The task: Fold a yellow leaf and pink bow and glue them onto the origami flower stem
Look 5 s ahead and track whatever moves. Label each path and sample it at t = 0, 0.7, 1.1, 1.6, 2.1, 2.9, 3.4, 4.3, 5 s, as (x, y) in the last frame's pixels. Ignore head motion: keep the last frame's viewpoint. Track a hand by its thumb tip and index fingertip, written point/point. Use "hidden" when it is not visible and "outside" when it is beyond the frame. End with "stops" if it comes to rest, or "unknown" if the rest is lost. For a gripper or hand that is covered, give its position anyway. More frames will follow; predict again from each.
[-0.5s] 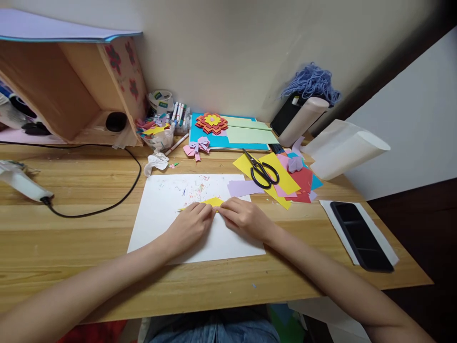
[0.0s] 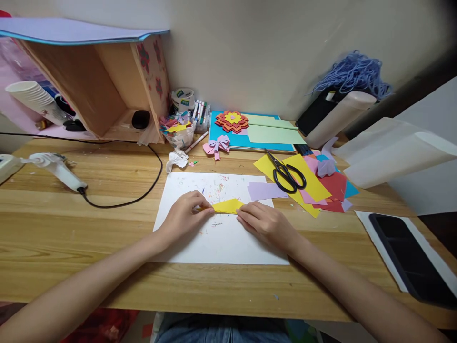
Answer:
folded yellow paper: (230, 207) (228, 208) (227, 207) (228, 208) (235, 203) (239, 218) (236, 215) (235, 215) (231, 213)
left hand: (213, 209)/(213, 212) (209, 209)/(204, 212) (203, 208)/(196, 210) (196, 206)/(194, 202) (231, 216)/(234, 213) (236, 211)/(236, 214) (225, 209)/(231, 210) (227, 231)/(231, 213) (209, 208)/(213, 208)

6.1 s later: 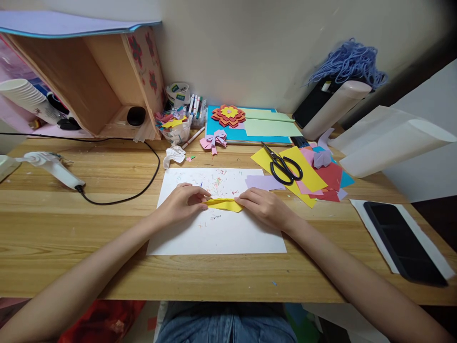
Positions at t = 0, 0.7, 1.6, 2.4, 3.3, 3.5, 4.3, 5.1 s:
left hand: (208, 205)/(210, 198) (205, 201)/(213, 197) (198, 202)/(201, 200) (234, 237)/(231, 203) (221, 226)/(214, 202) (221, 227)/(214, 203) (234, 235)/(233, 203) (234, 232)/(234, 203)
right hand: (246, 203)/(237, 202) (245, 203)/(237, 202) (246, 202)/(238, 203) (245, 204)/(238, 204) (245, 203)/(237, 202) (245, 204)/(236, 203) (249, 205)/(240, 204) (273, 204)/(262, 200)

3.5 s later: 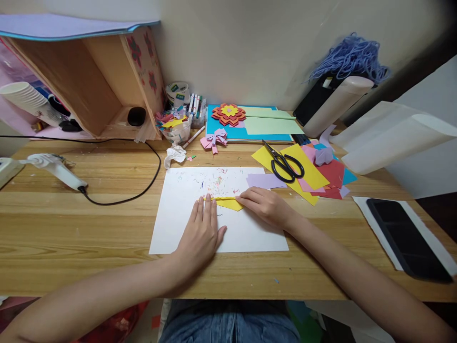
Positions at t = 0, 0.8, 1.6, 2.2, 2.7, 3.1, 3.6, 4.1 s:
folded yellow paper: (230, 203) (236, 204) (236, 202) (241, 201) (241, 198) stops
left hand: (222, 225)/(215, 202) (236, 234)/(234, 202) (235, 231)/(235, 202) (231, 198)/(234, 200) (232, 195)/(233, 196) (233, 194)/(234, 196) (233, 194)/(235, 195) (235, 195)/(238, 193)
right hand: (246, 202)/(237, 202) (250, 204)/(242, 202) (274, 202)/(264, 199) (259, 196)/(254, 198) (265, 197)/(261, 195) (267, 196)/(263, 195) (264, 192)/(264, 193) (266, 190)/(261, 190)

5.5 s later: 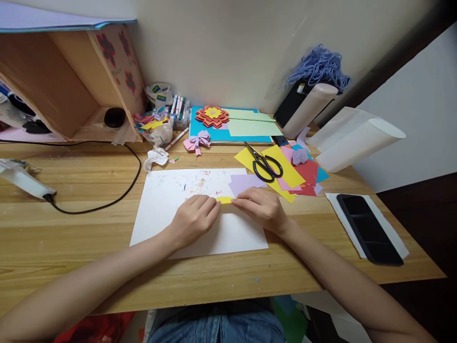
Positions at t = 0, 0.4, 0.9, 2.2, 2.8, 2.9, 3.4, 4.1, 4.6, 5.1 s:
left hand: (214, 208)/(219, 209) (203, 206)/(206, 210) (212, 209)/(217, 208) (207, 201)/(198, 202) (199, 201)/(190, 201) (198, 201)/(189, 201) (195, 202)/(187, 200) (210, 206)/(218, 199) (212, 199)/(221, 194) (219, 203)/(217, 209)
right hand: (239, 202)/(232, 204) (238, 203)/(230, 205) (235, 205)/(227, 205) (234, 199)/(236, 200) (240, 197)/(241, 200) (241, 197)/(242, 200) (245, 196)/(247, 198) (230, 200)/(222, 198) (230, 202)/(223, 193) (233, 202)/(227, 198)

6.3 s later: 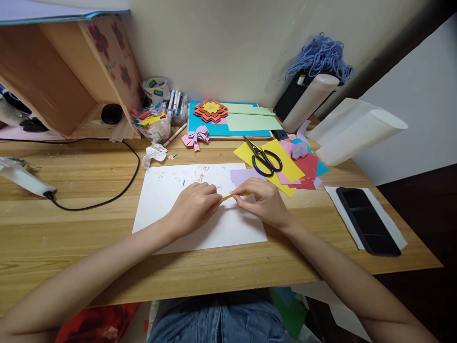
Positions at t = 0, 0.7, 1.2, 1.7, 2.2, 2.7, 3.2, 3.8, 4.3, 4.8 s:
left hand: (219, 200)/(215, 206) (221, 201)/(218, 206) (209, 192)/(204, 199) (215, 198)/(212, 200) (210, 196)/(215, 196) (203, 200)/(205, 203) (201, 215)/(208, 201) (211, 197)/(203, 202) (212, 201)/(211, 203) (213, 198)/(219, 196)
right hand: (236, 196)/(233, 198) (228, 201)/(223, 197) (237, 188)/(234, 190) (232, 197)/(227, 199) (229, 195)/(223, 197) (231, 198)/(222, 198) (236, 199)/(230, 201) (233, 198)/(237, 202) (229, 200)/(229, 200) (232, 198)/(232, 201)

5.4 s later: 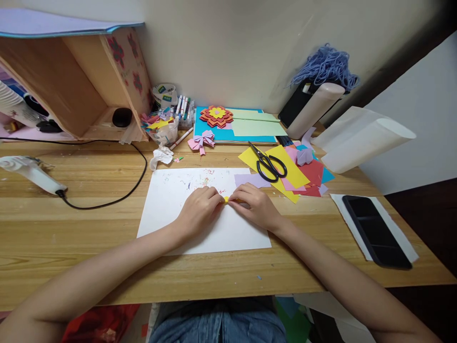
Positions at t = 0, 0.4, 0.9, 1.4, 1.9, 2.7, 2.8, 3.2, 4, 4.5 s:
left hand: (221, 203)/(221, 203) (223, 203)/(218, 204) (225, 201)/(212, 203) (222, 201)/(211, 198) (220, 203)/(225, 203) (224, 202)/(221, 204) (224, 202)/(222, 203) (224, 201)/(222, 203) (222, 208)/(219, 213) (224, 204)/(222, 204)
right hand: (233, 202)/(230, 204) (231, 203)/(232, 204) (232, 201)/(237, 204) (242, 200)/(246, 203) (241, 198)/(237, 200) (233, 202)/(231, 204) (234, 202)/(232, 205) (233, 202)/(230, 203) (233, 204)/(235, 209) (231, 204)/(232, 206)

